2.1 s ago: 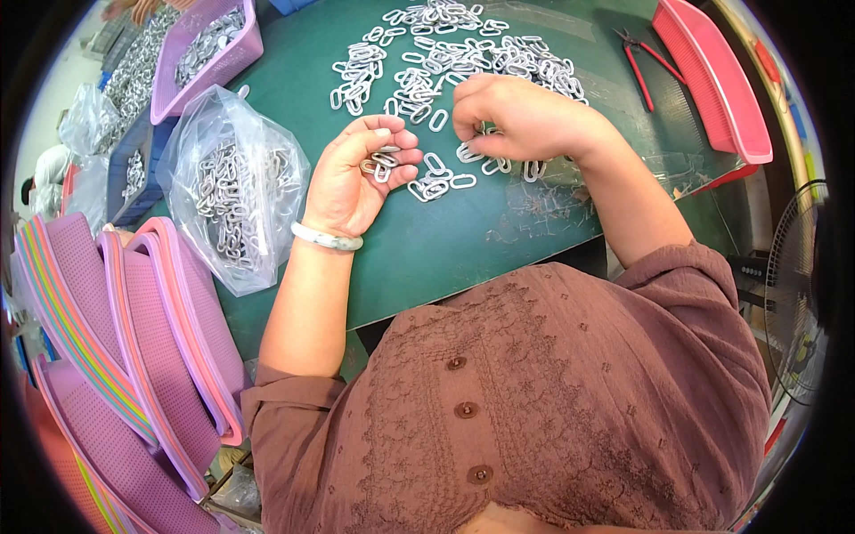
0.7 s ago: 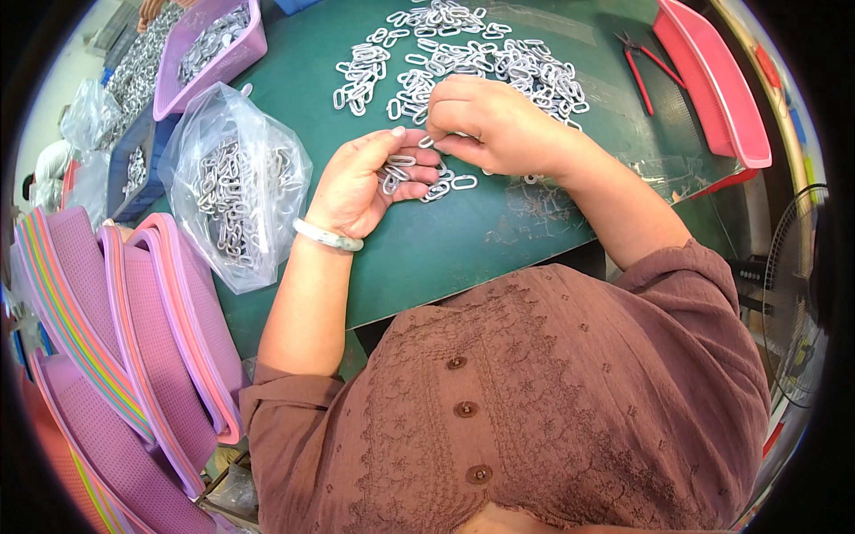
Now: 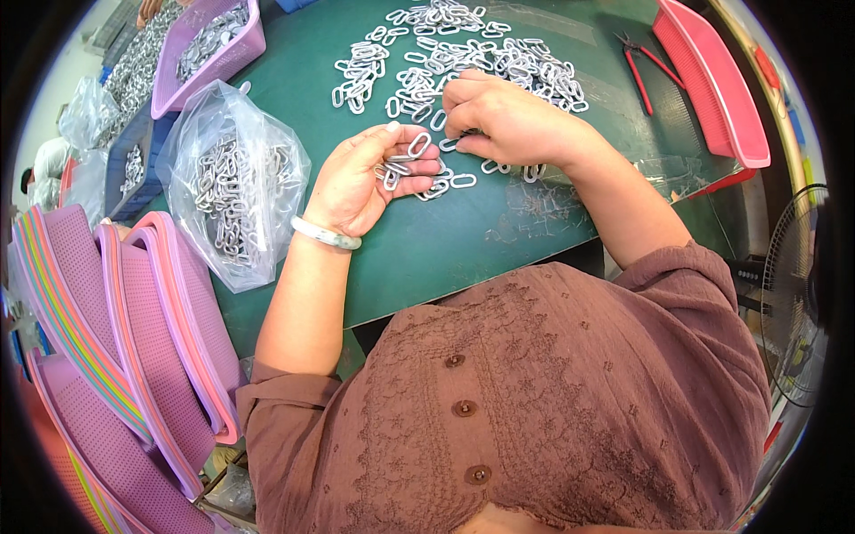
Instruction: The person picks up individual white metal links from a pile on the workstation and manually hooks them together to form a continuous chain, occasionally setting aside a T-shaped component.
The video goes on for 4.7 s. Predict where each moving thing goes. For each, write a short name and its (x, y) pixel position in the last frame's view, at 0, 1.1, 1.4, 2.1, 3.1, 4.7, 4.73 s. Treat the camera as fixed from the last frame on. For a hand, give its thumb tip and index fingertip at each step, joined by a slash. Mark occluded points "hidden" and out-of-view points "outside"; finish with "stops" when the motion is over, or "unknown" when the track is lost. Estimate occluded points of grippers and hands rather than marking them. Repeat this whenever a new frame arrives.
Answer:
bunch of white metal links: (395, 168) (389, 158) (399, 160) (381, 158) (382, 155) (258, 155) (235, 159)
left hand: (391, 123)/(424, 135) (386, 127)/(402, 120) (399, 128)/(408, 132) (373, 122)/(393, 121) (374, 119)/(398, 121) (240, 130)/(246, 116) (221, 137)/(226, 122)
right hand: (464, 143)/(462, 133) (440, 116)/(441, 109) (432, 122)/(426, 113) (436, 120)/(435, 112) (438, 106)/(443, 99) (446, 124)/(446, 119) (446, 124)/(446, 118)

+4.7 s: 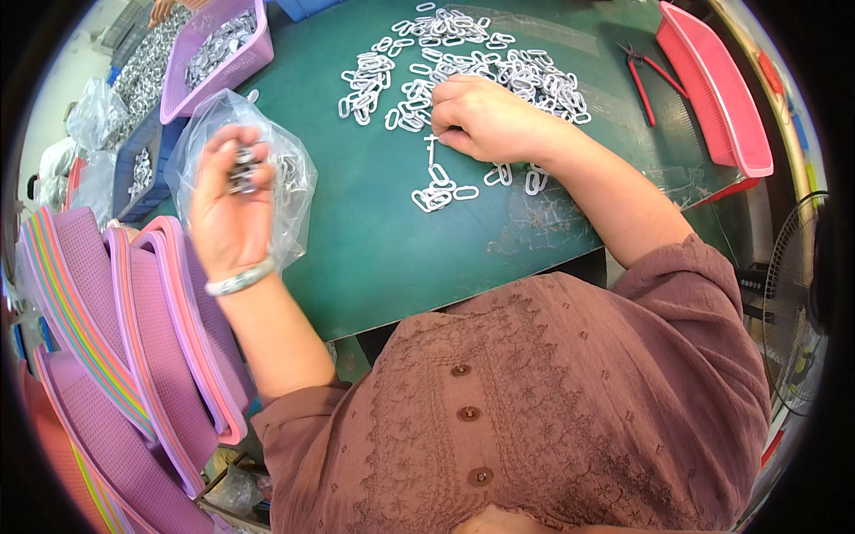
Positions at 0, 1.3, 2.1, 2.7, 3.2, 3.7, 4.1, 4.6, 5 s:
T-shaped metal piece: (432, 148) (392, 243) stops
bunch of white metal links: hidden (390, 147) (392, 144) (386, 145) (389, 145) (393, 152) (396, 152) (371, 156) (388, 159)
left hand: (228, 148)/(233, 133) (355, 109)/(393, 115) (370, 118)/(400, 122) (366, 119)/(393, 120) (377, 132)/(396, 119) (379, 133)/(396, 120) (379, 132)/(400, 120) (366, 126)/(382, 118) (386, 126)/(401, 128)
right hand: (449, 136)/(449, 130) (422, 129)/(420, 117) (419, 122)/(413, 112) (431, 119)/(417, 109) (432, 119)/(425, 112) (413, 137)/(403, 129) (415, 130)/(405, 122) (429, 118)/(434, 109) (418, 117)/(422, 126)

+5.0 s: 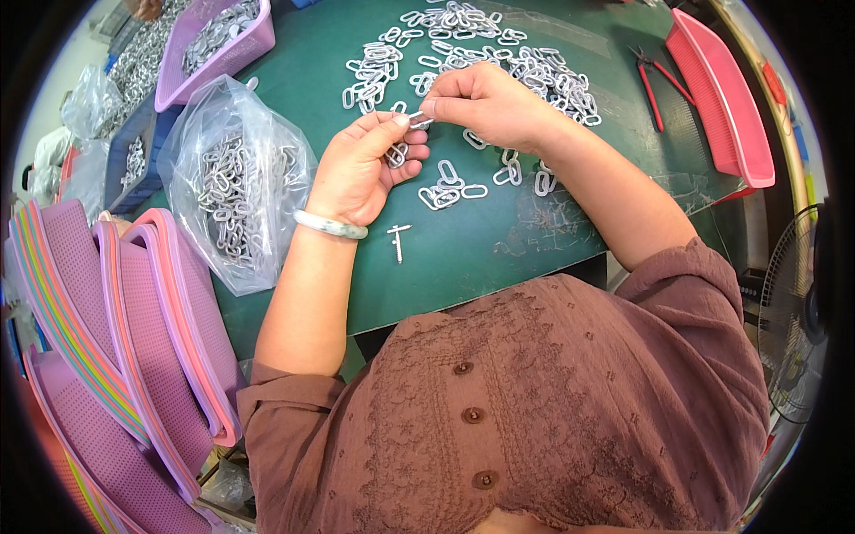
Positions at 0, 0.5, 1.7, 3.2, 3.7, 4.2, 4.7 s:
white oval metal link: (474, 191) (474, 191) (474, 191) (474, 191) (474, 191) (462, 177) hidden
left hand: (395, 118)/(410, 121) (379, 119)/(392, 116) (383, 116)/(392, 119) (393, 118)/(405, 128) (390, 122)/(394, 125) (389, 123)/(406, 123) (387, 113)/(411, 130)
right hand: (428, 110)/(431, 120) (459, 109)/(462, 101) (426, 109)/(415, 102) (442, 145)/(438, 140) (472, 179)/(467, 157) (481, 176)/(481, 163) (455, 168)/(454, 157)

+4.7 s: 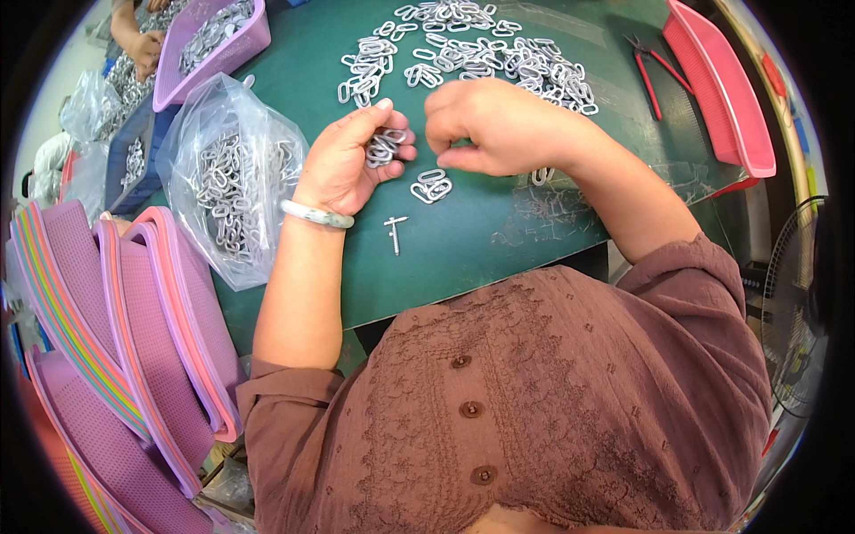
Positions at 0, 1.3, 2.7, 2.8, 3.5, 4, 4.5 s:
white oval metal link: hidden hidden (432, 180) (432, 180) (406, 147) hidden hidden
left hand: (382, 106)/(406, 123) (386, 116)/(401, 113) (408, 132)/(413, 135) (401, 126)/(405, 130) (388, 106)/(413, 121) (385, 115)/(397, 109) (375, 114)/(396, 110)
right hand: (451, 159)/(450, 148) (447, 150)/(444, 144) (437, 142)/(440, 135) (440, 149)/(444, 134) (428, 148)/(422, 139) (437, 206)/(440, 192) (449, 111)/(439, 90)

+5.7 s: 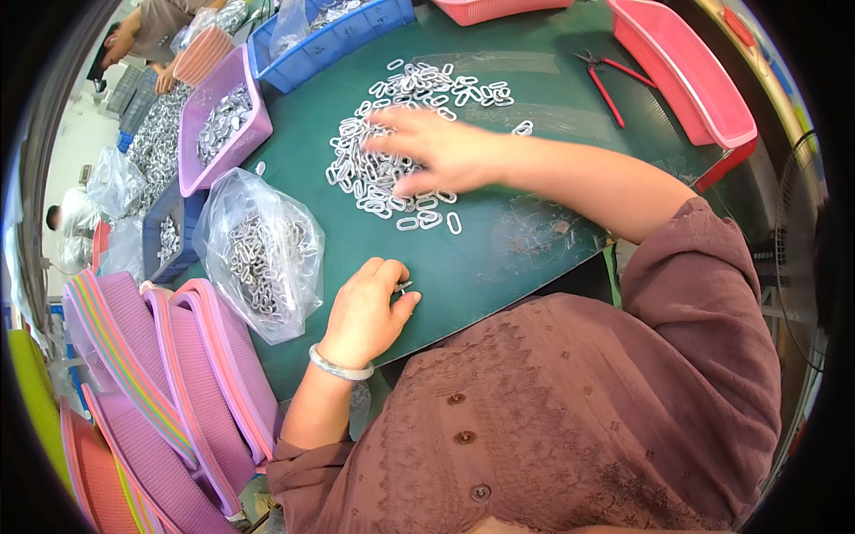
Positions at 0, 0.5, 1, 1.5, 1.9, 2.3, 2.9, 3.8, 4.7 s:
pile of white metal links: (394, 147) (392, 157) (399, 159) (391, 147) (390, 168) (395, 158) (386, 169) stops
bunch of white metal links: hidden hidden hidden hidden hidden hidden hidden (370, 191) (350, 206)
white oval metal link: (522, 129) (522, 129) (522, 129) (522, 129) (522, 129) (492, 113) (379, 173) hidden hidden
left hand: (408, 294)/(400, 279) (361, 191)/(345, 175) (372, 181)/(350, 160) (452, 222)/(413, 152) (412, 213)/(360, 153) (392, 193)/(364, 159) (370, 179)/(379, 182) (354, 186)/(360, 186) (344, 185)/(346, 190)
right hand: (404, 186)/(371, 140) (398, 121)/(386, 86) (378, 126)/(366, 97) (441, 150)/(436, 104) (392, 126)/(372, 112) (499, 107)/(496, 104) (387, 163)/(380, 164) (405, 153)/(383, 148) (399, 160)/(394, 156)

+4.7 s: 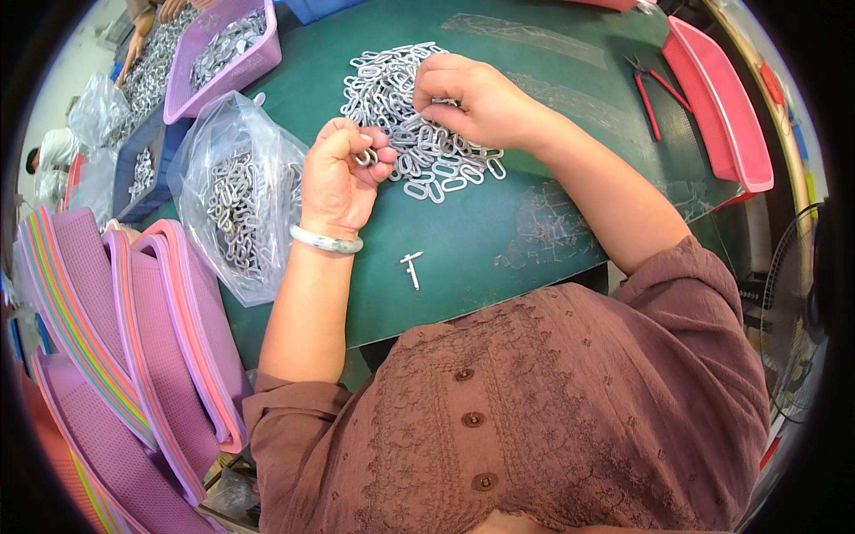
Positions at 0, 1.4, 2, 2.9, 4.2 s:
bunch of white metal links: (365, 155) (389, 155) (390, 168) stops
left hand: (362, 129)/(364, 135) (383, 124)/(400, 128) (381, 124)/(404, 130) (387, 132)/(401, 125) (388, 133)/(396, 129)
right hand: (431, 114)/(427, 108) (440, 112)/(428, 96) (428, 110)/(420, 104) (450, 121)/(443, 113) (441, 97)/(437, 89)

